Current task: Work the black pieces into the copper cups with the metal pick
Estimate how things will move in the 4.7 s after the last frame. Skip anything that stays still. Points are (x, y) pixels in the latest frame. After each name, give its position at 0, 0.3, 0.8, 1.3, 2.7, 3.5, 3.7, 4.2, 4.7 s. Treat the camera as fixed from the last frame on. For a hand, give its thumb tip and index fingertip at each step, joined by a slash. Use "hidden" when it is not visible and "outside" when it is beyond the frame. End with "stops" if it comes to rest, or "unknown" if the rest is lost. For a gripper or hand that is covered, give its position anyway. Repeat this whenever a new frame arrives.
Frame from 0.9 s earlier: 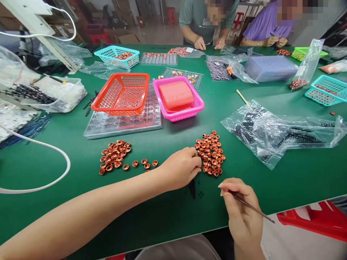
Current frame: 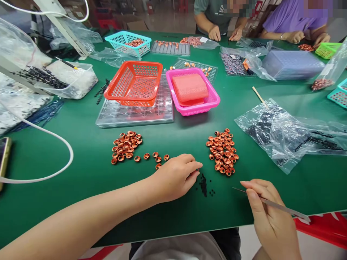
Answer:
metal tweezers (pick): (271, 204) (270, 212) (250, 208) (241, 209) (253, 215) (251, 215) (250, 215) (254, 220) (241, 216)
copper cup: hidden (199, 174) (201, 178) (202, 180) (201, 175) (201, 176) (201, 176) (204, 182) (201, 180)
left hand: (157, 171)/(163, 168) (163, 178)/(163, 175) (166, 180)/(167, 177) (168, 186)/(167, 183) (163, 179)/(167, 176) (164, 178)/(168, 176) (164, 178)/(167, 177) (167, 185)/(169, 184) (167, 183)/(169, 183)
right hand: (212, 192)/(203, 185) (211, 199)/(198, 193) (190, 198)/(191, 193) (180, 197)/(179, 191) (194, 205)/(193, 202) (191, 205)/(191, 203) (191, 205)/(190, 203) (191, 205)/(192, 203) (184, 202)/(183, 199)

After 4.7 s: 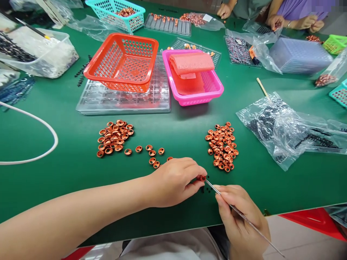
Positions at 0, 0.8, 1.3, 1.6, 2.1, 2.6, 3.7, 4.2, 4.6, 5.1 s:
metal tweezers (pick): (244, 217) (242, 220) (241, 222) (242, 221) (245, 221) (240, 224) (250, 225) (247, 227) (238, 230) (251, 231)
copper cup: (202, 178) (203, 179) (203, 181) (202, 181) (204, 183) (204, 183) (207, 183) (206, 184) (205, 187) (209, 188)
left hand: (165, 179)/(167, 180) (167, 178)/(167, 179) (168, 180)/(167, 180) (167, 181)/(166, 181) (168, 182)/(168, 183) (168, 182)/(168, 183) (169, 184)/(169, 183) (170, 184)/(169, 182) (167, 184)/(167, 188) (169, 187)/(169, 185)
right hand: (182, 199)/(182, 197) (180, 199)/(181, 198) (179, 199)/(180, 198) (179, 200)/(179, 198) (180, 201)/(181, 198) (179, 202)/(180, 201) (184, 201)/(184, 201) (181, 201)/(183, 201) (182, 208)/(182, 208) (186, 206)/(191, 208)

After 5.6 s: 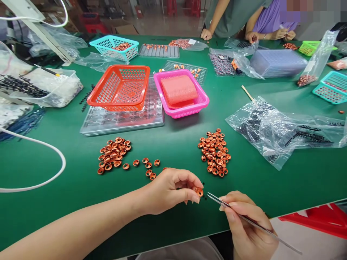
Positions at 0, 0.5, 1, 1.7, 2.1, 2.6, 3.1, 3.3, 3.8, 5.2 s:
metal tweezers (pick): (254, 223) (257, 224) (212, 247) (212, 250) (232, 241) (286, 216) (269, 202) (268, 207) (248, 207) (246, 212)
copper cup: (199, 192) (198, 191) (200, 203) (199, 209) (181, 184) hidden hidden hidden hidden hidden
copper cup: hidden hidden hidden hidden hidden hidden hidden (198, 174) (187, 181) (188, 180)
left hand: (162, 200)/(161, 191) (163, 201)/(162, 194) (166, 211)/(166, 209) (164, 211)/(166, 216) (140, 188)/(143, 191) (156, 175)/(157, 173) (169, 169)/(167, 172) (158, 174)/(158, 176) (149, 185)/(152, 183) (151, 185)/(154, 183)
right hand: (188, 209)/(193, 208) (211, 219)/(200, 213) (171, 215)/(163, 210) (170, 226)/(159, 219) (177, 212)/(174, 209) (214, 200)/(211, 199) (210, 194)/(198, 190) (204, 199)/(196, 190) (189, 203)/(187, 197) (187, 206)/(185, 203)

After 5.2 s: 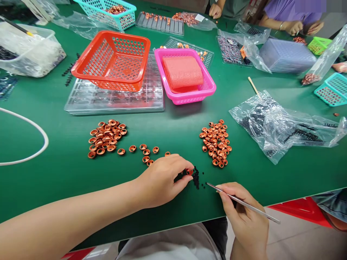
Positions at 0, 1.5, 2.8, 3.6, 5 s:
metal tweezers (pick): (243, 203) (228, 211) (224, 212) (224, 212) (229, 214)
copper cup: (190, 171) (191, 178) (190, 177) (191, 177) (193, 178)
left hand: (151, 174)/(154, 172) (152, 183)/(163, 181) (152, 182)/(160, 180) (153, 180)/(160, 179) (154, 181)/(161, 181)
right hand: (184, 195)/(184, 193) (170, 199)/(168, 196) (169, 199)/(169, 195) (170, 199)/(170, 195) (172, 199)/(173, 197)

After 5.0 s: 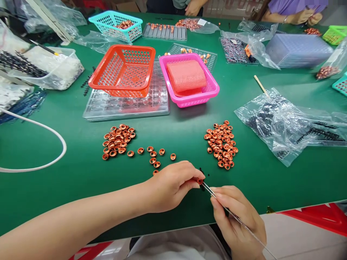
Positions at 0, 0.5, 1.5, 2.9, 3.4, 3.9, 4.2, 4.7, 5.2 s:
metal tweezers (pick): (239, 220) (240, 220) (236, 220) (282, 217) (268, 208) (256, 206) (256, 207) (254, 207) (253, 210)
copper cup: (200, 181) (199, 180) (197, 179) hidden (169, 151) stops
copper cup: hidden hidden hidden (225, 171) (201, 172) (197, 166) (197, 165) (198, 168) (199, 170)
left hand: (159, 182)/(167, 183) (158, 182)/(166, 183) (155, 179)/(160, 181) (180, 164)/(180, 168) (158, 171)/(164, 167) (162, 170)/(167, 168) (163, 169)/(166, 166) (158, 171)/(165, 165) (159, 174)/(162, 171)
right hand: (178, 201)/(178, 199) (178, 201)/(177, 198) (175, 202)/(172, 199) (207, 194)/(214, 192) (197, 194)/(199, 190) (190, 196)/(189, 196) (190, 197)/(189, 197) (189, 197)/(189, 196) (187, 198)/(187, 196)

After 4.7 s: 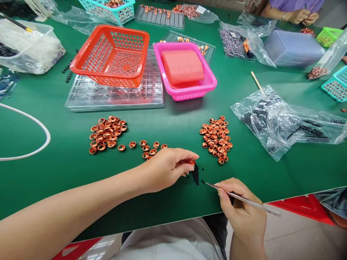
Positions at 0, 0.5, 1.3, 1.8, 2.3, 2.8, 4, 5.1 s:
metal tweezers (pick): (242, 199) (241, 201) (241, 203) (241, 204) (255, 211) (237, 207) (231, 213) (226, 214)
copper cup: (192, 162) (193, 165) (192, 165) (192, 166) (195, 171) (195, 174) (194, 175) (196, 177)
left hand: (152, 165)/(160, 160) (153, 169)/(157, 166) (154, 171)/(155, 166) (154, 171)/(155, 166) (157, 176)/(158, 174) (159, 179)/(160, 178) (159, 179)/(160, 177) (162, 179)/(161, 180)
right hand: (182, 190)/(182, 189) (180, 192)/(180, 189) (180, 192)/(181, 191) (180, 193)/(180, 191) (188, 193)/(192, 194) (175, 193)/(175, 191) (172, 193)/(172, 192) (173, 198)/(171, 196)

